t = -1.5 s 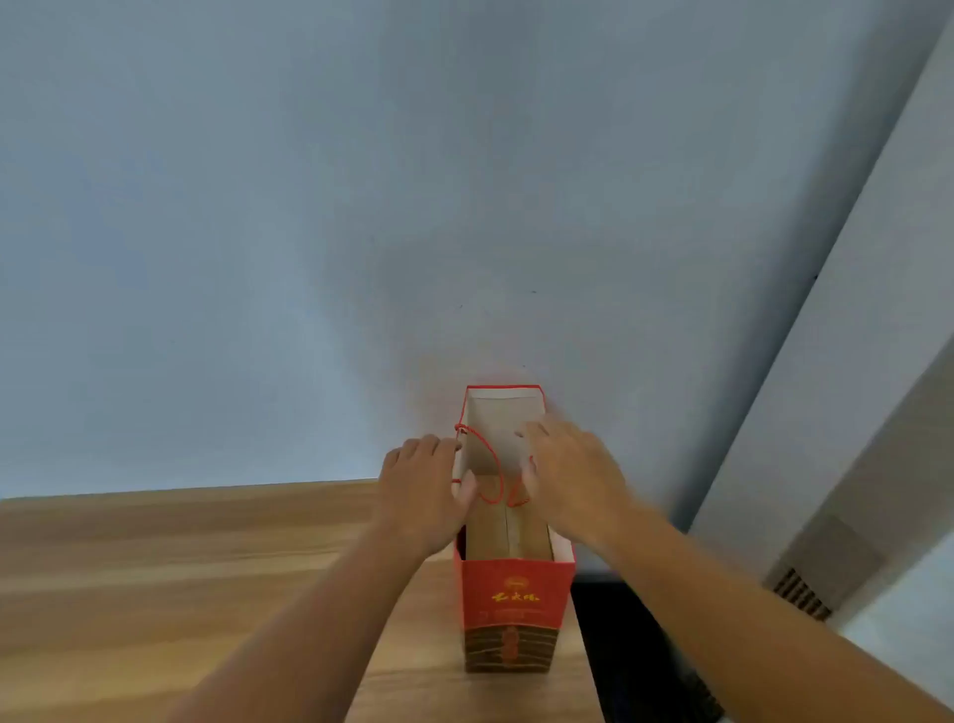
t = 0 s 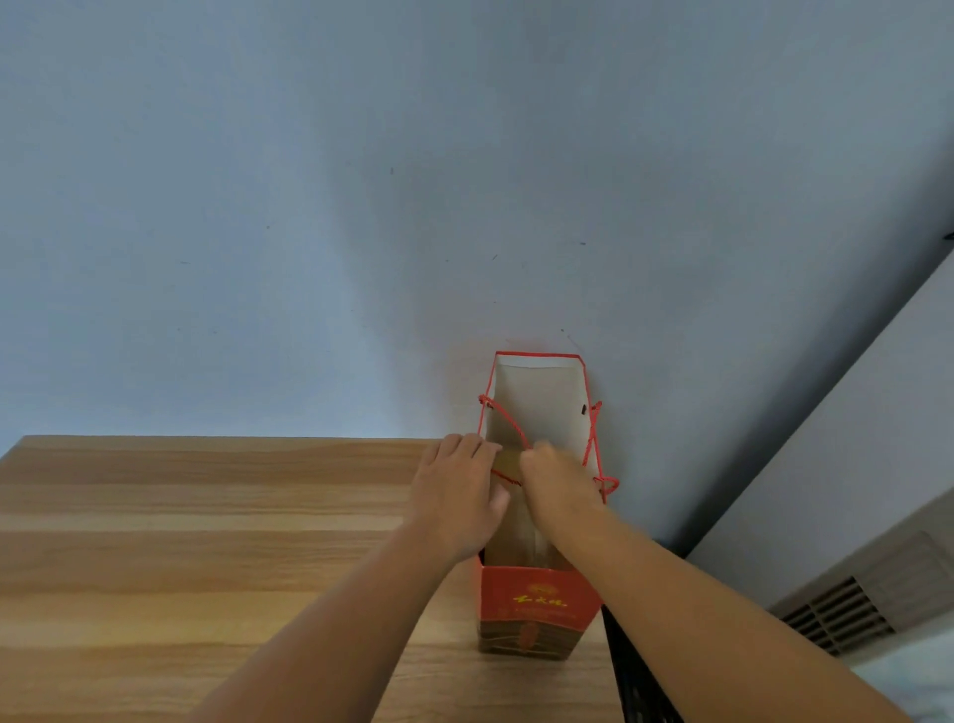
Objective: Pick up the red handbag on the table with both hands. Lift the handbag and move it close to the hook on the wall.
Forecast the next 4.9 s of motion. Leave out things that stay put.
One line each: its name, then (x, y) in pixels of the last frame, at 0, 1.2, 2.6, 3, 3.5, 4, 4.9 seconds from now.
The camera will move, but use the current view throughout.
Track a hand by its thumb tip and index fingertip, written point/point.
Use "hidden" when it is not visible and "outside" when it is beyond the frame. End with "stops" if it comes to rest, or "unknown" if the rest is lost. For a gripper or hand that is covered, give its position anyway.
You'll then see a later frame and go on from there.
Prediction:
red paper gift bag with rope handles: (537, 522) (497, 564) outside outside outside outside outside
left hand: (504, 480)/(500, 445) (486, 400)/(491, 410) outside outside outside outside outside
right hand: (551, 487)/(536, 471) (513, 403)/(513, 396) outside outside outside outside outside

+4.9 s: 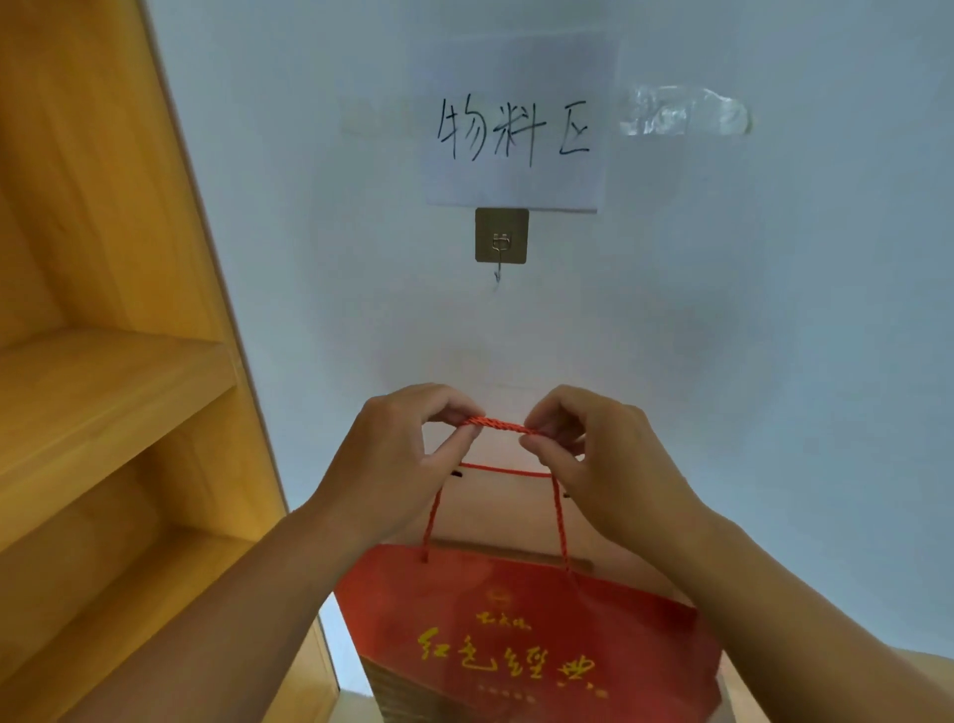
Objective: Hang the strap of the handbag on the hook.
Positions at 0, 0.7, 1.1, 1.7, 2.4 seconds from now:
red paper gift bag with rope handles: (525, 604) (472, 400) (479, 365) (483, 400) (467, 409)
left hand: (478, 426)/(485, 413) (468, 301)/(473, 291) (475, 256)/(472, 247) (489, 307)/(488, 302) (473, 318)/(471, 309)
right hand: (527, 437)/(529, 434) (503, 304)/(506, 303) (513, 259)/(515, 259) (503, 302)/(510, 307) (490, 310)/(505, 293)

